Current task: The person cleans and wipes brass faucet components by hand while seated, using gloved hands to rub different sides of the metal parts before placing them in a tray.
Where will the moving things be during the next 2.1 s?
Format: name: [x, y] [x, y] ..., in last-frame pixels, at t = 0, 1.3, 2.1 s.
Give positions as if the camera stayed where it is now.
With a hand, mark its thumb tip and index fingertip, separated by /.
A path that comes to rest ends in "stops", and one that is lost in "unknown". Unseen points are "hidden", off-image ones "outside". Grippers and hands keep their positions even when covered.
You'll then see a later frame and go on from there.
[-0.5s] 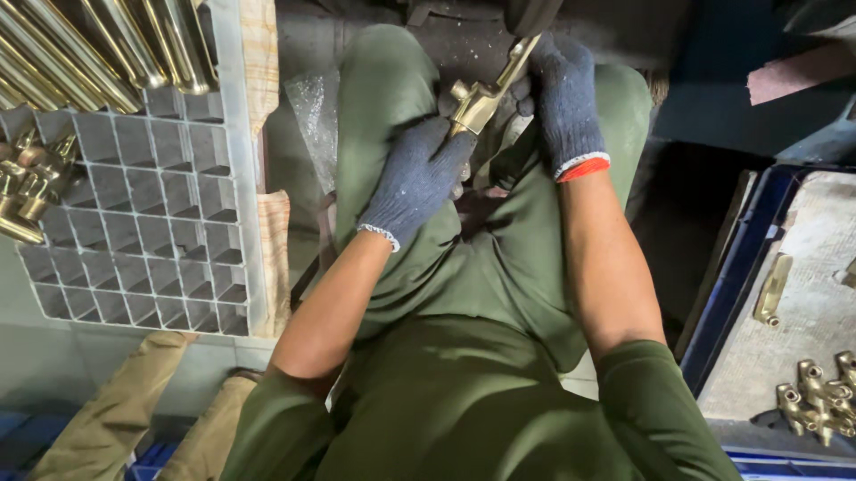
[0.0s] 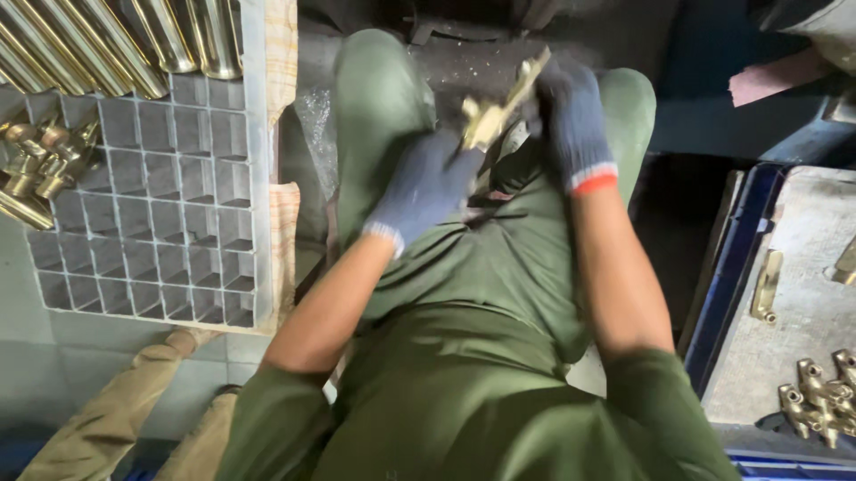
brass faucet body: [498, 111] [489, 93] [460, 154]
left hand: [478, 147]/[463, 149] [478, 141]/[468, 153] [398, 175]/[388, 141]
right hand: [542, 63]/[524, 74] [532, 33]/[521, 51] [537, 129]/[513, 111]

